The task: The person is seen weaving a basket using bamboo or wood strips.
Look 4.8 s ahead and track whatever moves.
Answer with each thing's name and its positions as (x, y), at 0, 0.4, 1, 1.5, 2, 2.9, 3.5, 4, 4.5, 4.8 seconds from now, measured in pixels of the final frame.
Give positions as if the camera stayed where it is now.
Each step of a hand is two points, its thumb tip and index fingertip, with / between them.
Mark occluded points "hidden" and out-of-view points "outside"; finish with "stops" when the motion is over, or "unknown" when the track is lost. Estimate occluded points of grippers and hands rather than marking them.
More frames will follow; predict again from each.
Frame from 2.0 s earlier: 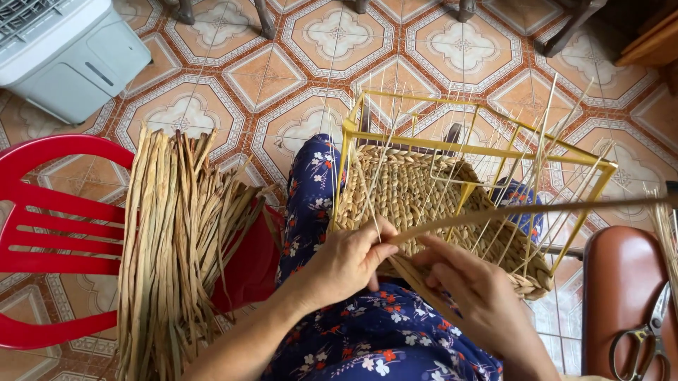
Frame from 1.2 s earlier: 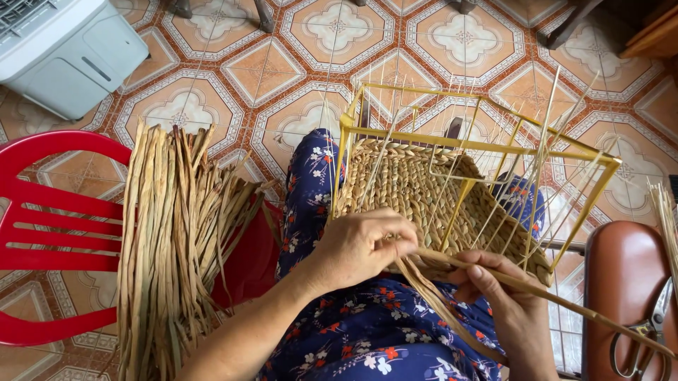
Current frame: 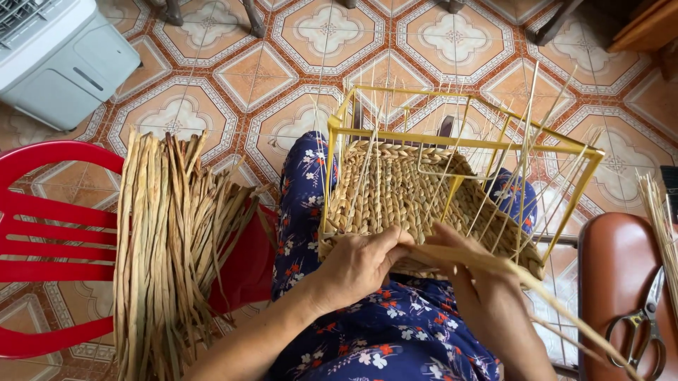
short brown dried fiber strand: hidden (423, 221) hidden hidden hidden (449, 178) (448, 205) (453, 217) (530, 271) (545, 275)
tan dried fiber strand: (519, 273) (497, 285) (552, 276) (553, 328) (500, 300) (518, 328) (518, 328) (518, 328) (518, 328) (511, 299)
left hand: (406, 249)/(408, 244) (400, 236)/(400, 240) (412, 253)/(419, 250) (415, 242)/(411, 229) (424, 273)/(428, 253) (427, 242)/(423, 247) (426, 250)/(419, 241) (427, 239)/(421, 238) (404, 234)/(403, 219) (431, 266)/(455, 245)
right hand: (446, 264)/(437, 230) (456, 270)/(446, 265) (455, 269)/(461, 245) (456, 278)/(462, 265) (507, 312)/(480, 285) (465, 235)/(462, 207) (464, 236)/(461, 220) (469, 253)/(462, 240) (556, 280)/(545, 269) (529, 332)/(526, 313)

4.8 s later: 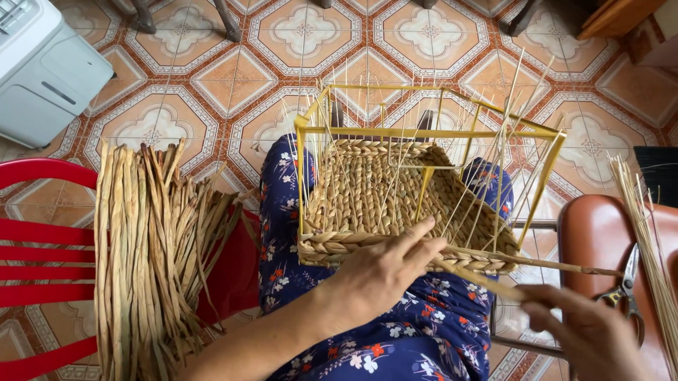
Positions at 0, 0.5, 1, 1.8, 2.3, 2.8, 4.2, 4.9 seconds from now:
short brown dried fiber strand: (530, 261) (530, 261) (530, 261) (472, 308) (464, 307) (530, 305) (526, 255) (512, 261)
tan dried fiber strand: (498, 288) (551, 284) (516, 239) (565, 286) (484, 315) stops
left hand: (415, 261)/(437, 240) (422, 250)/(422, 247) (428, 247)/(419, 249) (431, 239)/(432, 241) (433, 244)/(428, 241) (431, 241)/(429, 236) (452, 254)/(458, 248) (398, 288)/(397, 238)
right hand: (517, 319)/(514, 301) (457, 260)/(452, 236) (548, 301)/(528, 267) (491, 273)/(492, 251) (471, 323)/(462, 312) (500, 300)/(485, 286) (502, 254)/(503, 246) (511, 255)/(523, 253)

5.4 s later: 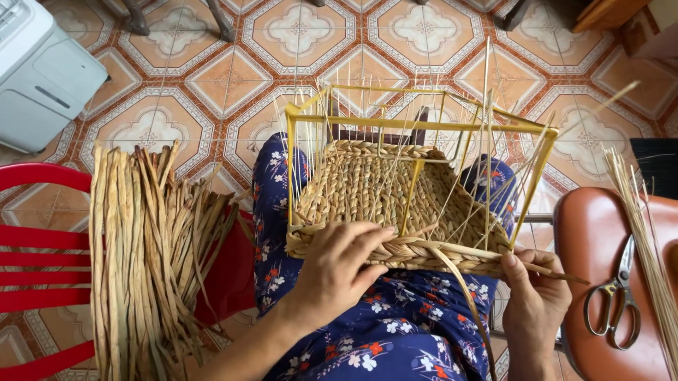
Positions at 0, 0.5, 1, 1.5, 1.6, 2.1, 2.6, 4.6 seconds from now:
short brown dried fiber strand: (503, 259) (522, 241) (500, 196) (488, 194) (479, 195) (401, 317) (410, 311) (410, 311)
tan dried fiber strand: (469, 302) (469, 302) (469, 302) (463, 284) (478, 271) (483, 232) (518, 153) (511, 256)
left hand: (388, 271)/(388, 232) (430, 255)/(437, 241) (426, 242)/(423, 237) (410, 238)/(408, 235) (411, 248)/(407, 241) (400, 258)/(402, 252) (396, 229)/(390, 229) (178, 243)/(183, 236)
right hand: (511, 258)/(520, 257) (531, 237)/(537, 238) (518, 229)/(508, 209) (451, 284)/(459, 267) (464, 276)/(469, 264) (498, 207)/(464, 187) (492, 276)/(484, 249) (590, 278)/(541, 244)

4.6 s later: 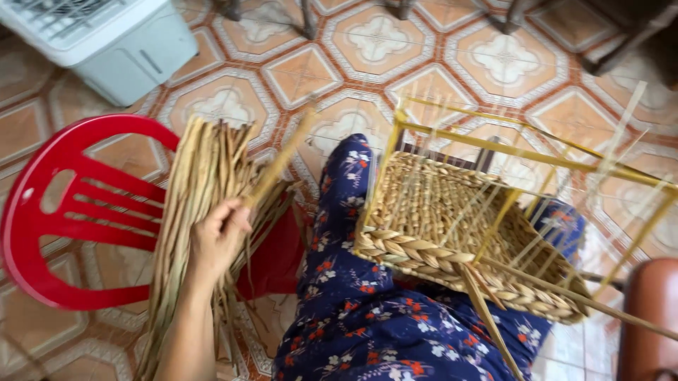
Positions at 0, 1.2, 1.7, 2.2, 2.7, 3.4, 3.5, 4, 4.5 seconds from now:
woven basket with yellow wire frame: (482, 217) (488, 211) (487, 212) (484, 211) (481, 209) (477, 206) stops
short brown dried fiber strand: (490, 326) (522, 348) (517, 340) (511, 338) (492, 344) hidden hidden hidden hidden
tan dried fiber strand: (583, 302) (583, 302) (586, 295) (580, 288) (594, 287) (587, 290) (590, 305) hidden hidden
long pale dried fiber strand: (265, 182) (545, 365) (661, 374) (662, 374) (656, 376) outside stops
left hand: (245, 214)/(249, 209) (469, 257)/(473, 249) (466, 246)/(468, 247) (462, 239)/(467, 238) (455, 261)/(459, 259) (478, 258)/(479, 262) (485, 266)/(483, 260) (493, 262)/(485, 266) (511, 279)/(517, 274)
right hand: outside/(631, 300) outside (491, 269)/(497, 260) (478, 261)/(481, 250) (503, 289)/(503, 265) (534, 282)/(531, 251) (504, 279)/(503, 247) (528, 327)/(523, 293) (533, 303)/(545, 280)

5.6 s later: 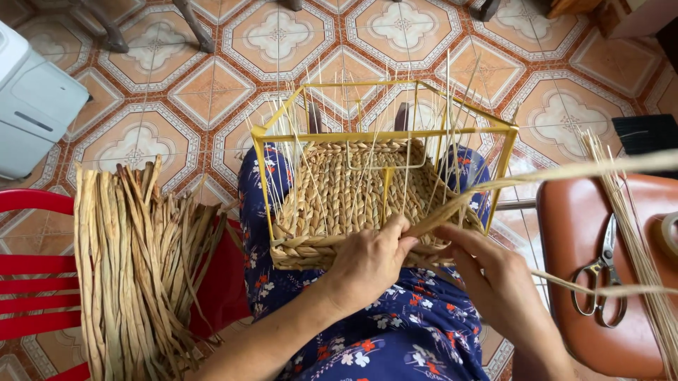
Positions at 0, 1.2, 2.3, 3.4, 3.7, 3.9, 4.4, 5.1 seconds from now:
long pale dried fiber strand: (551, 174) (561, 250) (587, 294) (587, 253) (591, 311) (590, 318) (586, 323) (567, 344)
left hand: (415, 237)/(404, 240) (430, 255)/(442, 237) (433, 236)/(420, 232) (420, 235)/(418, 227) (432, 232)/(426, 235) (430, 228)/(428, 232) (426, 228)/(422, 225) (427, 233)/(427, 236)
right hand: (454, 253)/(441, 230) (509, 243)/(509, 241) (509, 270)/(495, 250) (462, 260)/(446, 266) (459, 241)/(452, 216) (462, 243)/(464, 216) (460, 257)/(453, 230) (463, 246)/(463, 226)

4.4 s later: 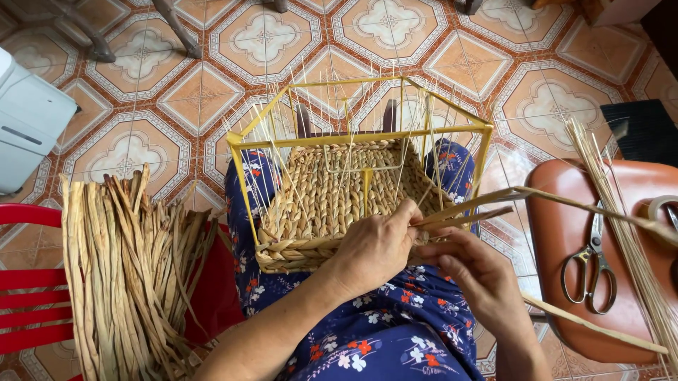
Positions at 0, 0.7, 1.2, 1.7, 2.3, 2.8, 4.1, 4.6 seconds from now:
long pale dried fiber strand: (572, 317) (555, 339) (556, 337) (561, 295) (557, 161) (520, 112) (569, 261) (584, 289)
left hand: (415, 227)/(411, 224) (417, 232)/(417, 235) (424, 233)/(420, 229) (426, 230)/(422, 232) (423, 237)/(414, 232) (416, 231)/(415, 227) (441, 231)/(433, 217) (444, 233)/(429, 238)
right hand: (450, 255)/(443, 228) (453, 244)/(453, 223) (465, 248)/(475, 247) (500, 297)/(493, 275) (452, 254)/(442, 236) (441, 249)/(438, 242) (445, 306)/(458, 275) (490, 253)/(475, 238)

